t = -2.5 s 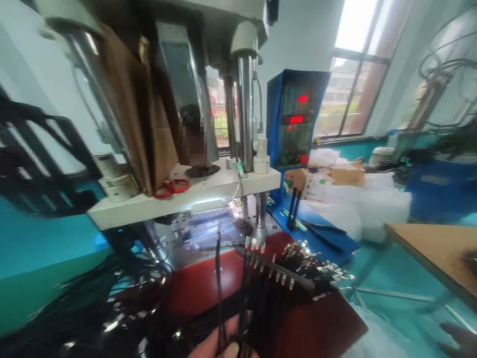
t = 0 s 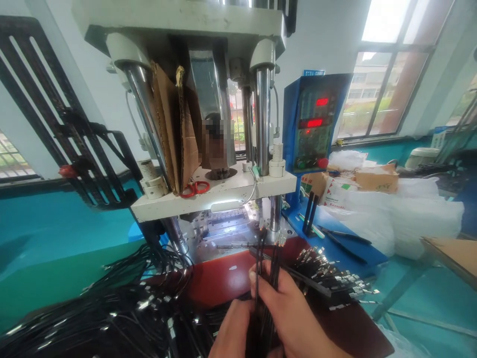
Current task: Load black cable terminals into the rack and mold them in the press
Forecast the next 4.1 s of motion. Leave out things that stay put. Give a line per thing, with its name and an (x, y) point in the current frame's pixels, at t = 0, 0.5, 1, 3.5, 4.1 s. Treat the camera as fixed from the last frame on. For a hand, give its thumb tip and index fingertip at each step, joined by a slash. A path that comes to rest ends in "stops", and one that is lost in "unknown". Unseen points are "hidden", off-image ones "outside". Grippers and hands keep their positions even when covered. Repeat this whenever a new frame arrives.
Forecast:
metal rack loaded with black cables: (300, 277) (300, 277) hidden (288, 271) (288, 272)
small bunch of black cables: (263, 293) (213, 281) (150, 265) hidden hidden
single black cable: hidden (268, 278) (259, 262) (238, 271) hidden
right hand: (253, 273)/(252, 276) (269, 274)/(262, 274) (268, 248)/(266, 253) (273, 328)/(264, 302) (316, 288)/(299, 274)

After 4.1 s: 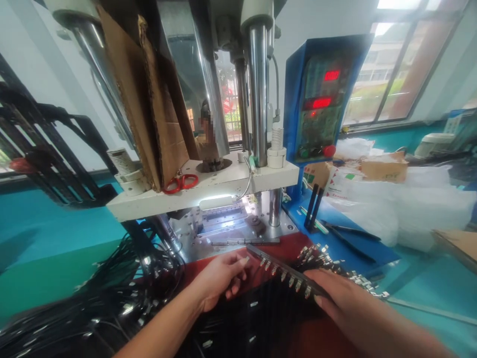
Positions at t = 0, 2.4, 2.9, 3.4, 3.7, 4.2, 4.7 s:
metal rack loaded with black cables: (287, 271) hidden (228, 223) (213, 223) stops

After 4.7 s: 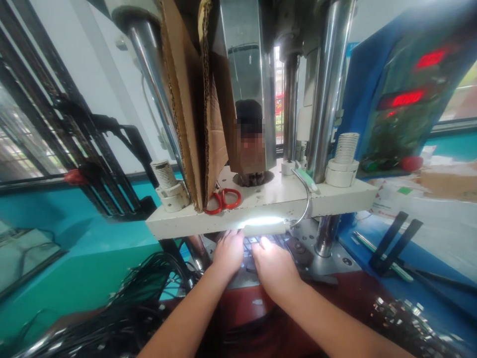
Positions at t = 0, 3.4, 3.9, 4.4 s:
metal rack loaded with black cables: (252, 242) (273, 261) (260, 242) (264, 245)
right hand: (260, 251)/(257, 257) (286, 238)/(279, 237) (269, 238)/(270, 235) (266, 238)/(263, 233)

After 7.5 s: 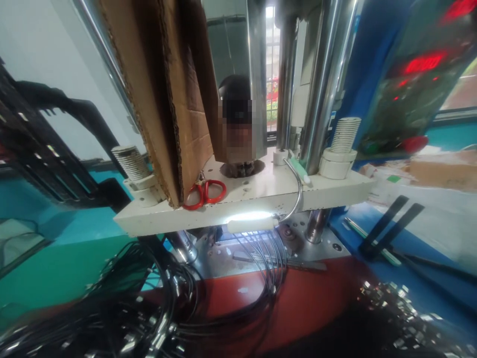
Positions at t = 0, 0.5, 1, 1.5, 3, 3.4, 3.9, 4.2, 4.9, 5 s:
metal rack loaded with black cables: (258, 242) (258, 242) (258, 242) (258, 252) (266, 259) stops
bunch of black cables with terminals: hidden hidden hidden hidden outside outside (268, 339) (263, 328) (275, 342) (274, 337)

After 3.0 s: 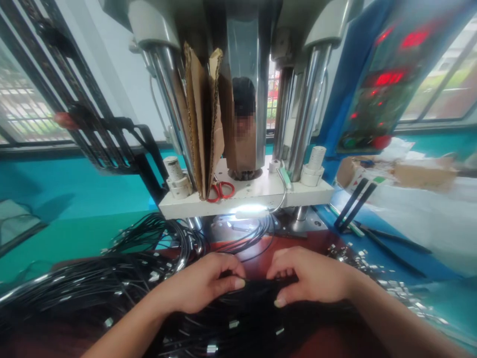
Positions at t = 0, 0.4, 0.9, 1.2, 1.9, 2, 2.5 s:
bunch of black cables with terminals: (259, 290) (262, 279) (258, 268) (255, 263) (264, 271) stops
left hand: (245, 283)/(243, 289) (244, 272)/(242, 283) (244, 270)/(243, 279) (249, 296)/(244, 278) (248, 277)/(243, 283) (249, 276)/(242, 285) (248, 280)/(244, 284)
right hand: (282, 311)/(268, 287) (285, 285)/(280, 276) (277, 264)/(279, 270) (276, 252)/(273, 261) (285, 274)/(282, 270) (283, 266)/(283, 270) (288, 286)/(284, 274)

